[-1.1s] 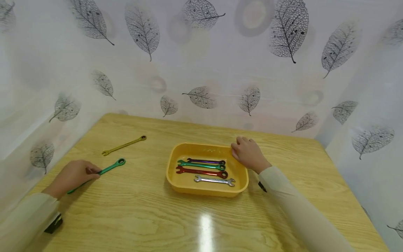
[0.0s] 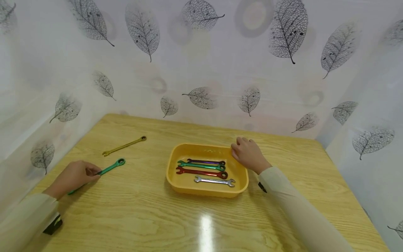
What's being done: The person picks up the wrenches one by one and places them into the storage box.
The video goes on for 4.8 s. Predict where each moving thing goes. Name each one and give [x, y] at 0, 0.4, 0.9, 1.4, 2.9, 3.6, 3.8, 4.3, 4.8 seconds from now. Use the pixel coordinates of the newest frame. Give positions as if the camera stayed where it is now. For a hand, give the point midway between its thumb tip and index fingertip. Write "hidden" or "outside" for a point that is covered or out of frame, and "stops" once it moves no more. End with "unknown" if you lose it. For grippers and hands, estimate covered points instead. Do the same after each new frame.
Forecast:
large green ratchet wrench: [98, 175] [102, 171] [103, 170] [104, 168] [113, 156] [129, 153] [133, 152] [143, 151] [156, 150]
left hand: [99, 176] [103, 174] [105, 173] [106, 171] [115, 158] [129, 155] [134, 154] [144, 153] [157, 153]

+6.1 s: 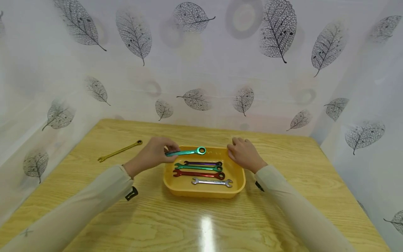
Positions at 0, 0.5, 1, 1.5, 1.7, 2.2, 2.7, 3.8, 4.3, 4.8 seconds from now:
large green ratchet wrench: [178, 153] [185, 153] [191, 154] [196, 156] [198, 156] [200, 159] [203, 164] [211, 170] [213, 174] [214, 177]
left hand: [178, 156] [184, 155] [189, 156] [195, 159] [197, 160] [200, 161] [202, 165] [209, 172] [212, 177] [214, 181]

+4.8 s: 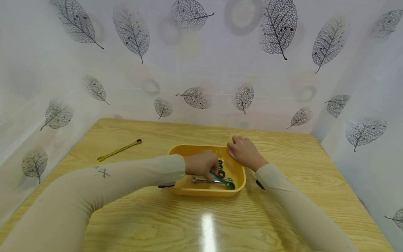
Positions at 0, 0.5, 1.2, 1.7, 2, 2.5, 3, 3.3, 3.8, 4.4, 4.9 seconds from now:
large green ratchet wrench: [214, 176] [213, 177] [209, 182] [207, 185] stops
left hand: [214, 180] [213, 181] [210, 184] [208, 188] [206, 190] [205, 188] [206, 189] [207, 189] [208, 185] [207, 176] [198, 160]

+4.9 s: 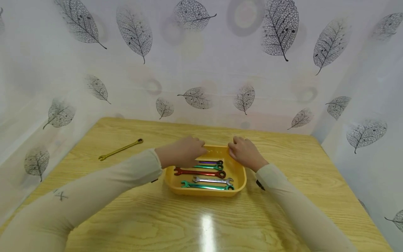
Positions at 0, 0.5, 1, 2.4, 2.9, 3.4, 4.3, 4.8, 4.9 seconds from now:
left hand: [200, 160] [177, 135] [145, 123] [125, 138] [127, 144] [127, 145] [127, 149] stops

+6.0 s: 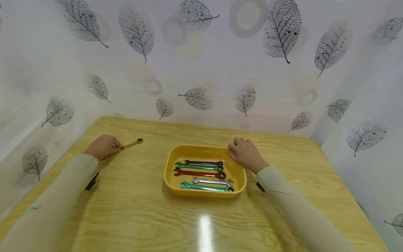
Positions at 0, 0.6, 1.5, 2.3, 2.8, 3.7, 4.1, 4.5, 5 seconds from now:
gold ratchet wrench: [122, 148] [121, 148] [121, 148] [121, 148] [121, 148] [119, 147] [119, 147] [119, 145] [120, 140]

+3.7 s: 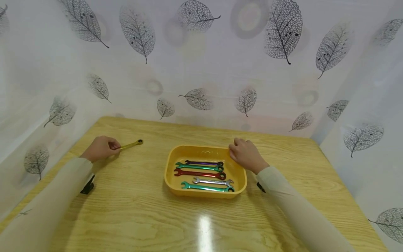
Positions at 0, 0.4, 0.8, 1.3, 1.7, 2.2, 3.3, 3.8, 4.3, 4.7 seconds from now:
gold ratchet wrench: [120, 148] [120, 147] [120, 146] [121, 141] [127, 138] [143, 139] [181, 151] [195, 155] [205, 160] [212, 166]
left hand: [119, 150] [119, 150] [119, 149] [120, 143] [126, 141] [141, 142] [178, 152] [193, 157] [203, 163] [208, 167]

